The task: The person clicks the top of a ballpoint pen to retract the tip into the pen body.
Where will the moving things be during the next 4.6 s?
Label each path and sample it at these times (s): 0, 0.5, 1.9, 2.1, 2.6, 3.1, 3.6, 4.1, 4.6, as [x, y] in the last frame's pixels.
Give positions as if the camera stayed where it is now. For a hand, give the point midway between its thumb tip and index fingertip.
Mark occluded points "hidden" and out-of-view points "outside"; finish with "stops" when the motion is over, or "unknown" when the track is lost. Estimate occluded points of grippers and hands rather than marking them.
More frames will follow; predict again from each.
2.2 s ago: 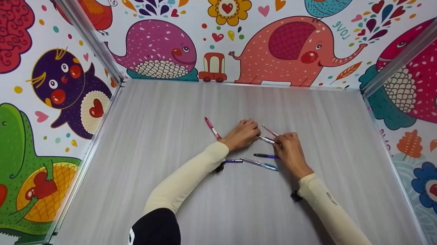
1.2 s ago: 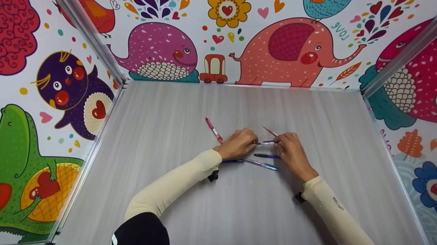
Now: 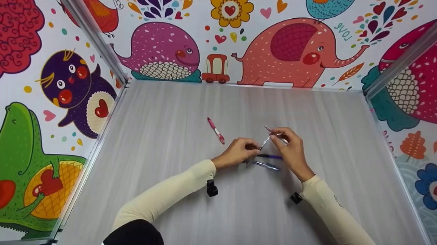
clear purple pen with white label: [262, 146] [261, 151] [258, 154] [257, 154] [257, 154] [257, 154] [256, 151] [255, 148] [250, 146]
left hand: [260, 154] [261, 159] [258, 163] [258, 163] [257, 162] [257, 162] [256, 159] [252, 159] [244, 152]
right hand: [271, 137] [265, 139] [256, 145] [256, 146] [255, 146] [256, 146] [260, 142] [263, 143] [262, 147]

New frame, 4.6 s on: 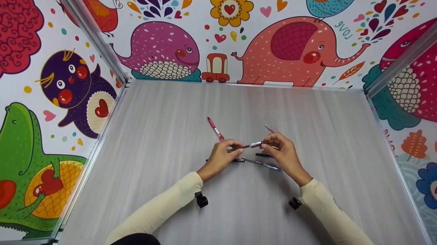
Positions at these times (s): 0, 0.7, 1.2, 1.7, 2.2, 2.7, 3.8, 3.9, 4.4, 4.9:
clear purple pen with white label: [250, 146] [242, 148] [236, 150] [231, 149] [229, 150] [228, 150] [226, 149] [225, 148] stops
left hand: [244, 152] [235, 152] [228, 152] [225, 151] [223, 151] [223, 151] [222, 149] [221, 148] [214, 137] [213, 132]
right hand: [262, 147] [256, 153] [249, 156] [245, 157] [243, 158] [241, 159] [240, 158] [240, 157] [239, 152] [234, 147]

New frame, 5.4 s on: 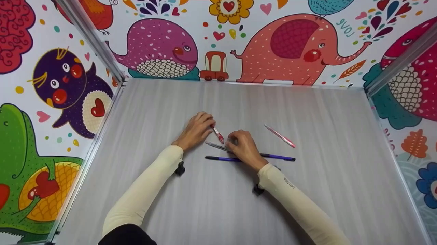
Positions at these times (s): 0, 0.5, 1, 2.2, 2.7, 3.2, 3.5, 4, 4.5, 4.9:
pink pen with white label: [216, 131] [217, 132] [220, 132] [239, 138] [245, 139] [249, 139] [251, 141] [253, 146] [254, 150] [254, 152]
left hand: [214, 130] [214, 129] [214, 131] [232, 143] [239, 147] [245, 149] [248, 152] [254, 160] stops
right hand: [226, 144] [224, 144] [229, 143] [252, 143] [257, 139] [259, 133] [259, 133] [257, 133] [254, 135] [253, 137]

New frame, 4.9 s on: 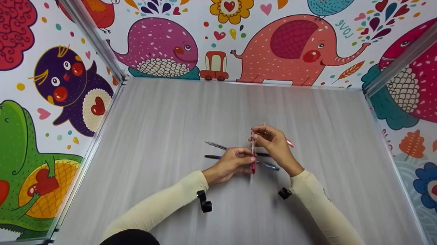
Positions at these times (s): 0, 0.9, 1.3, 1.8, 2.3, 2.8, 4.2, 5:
pink pen with white label: [253, 150] [253, 151] [253, 149] [252, 146] [250, 142] [248, 140] [243, 141] [243, 143]
left hand: [255, 161] [254, 160] [255, 158] [251, 156] [246, 151] [241, 146] [236, 142] [236, 141]
right hand: [252, 136] [251, 139] [253, 137] [258, 135] [260, 137] [259, 140] [252, 153] [250, 153]

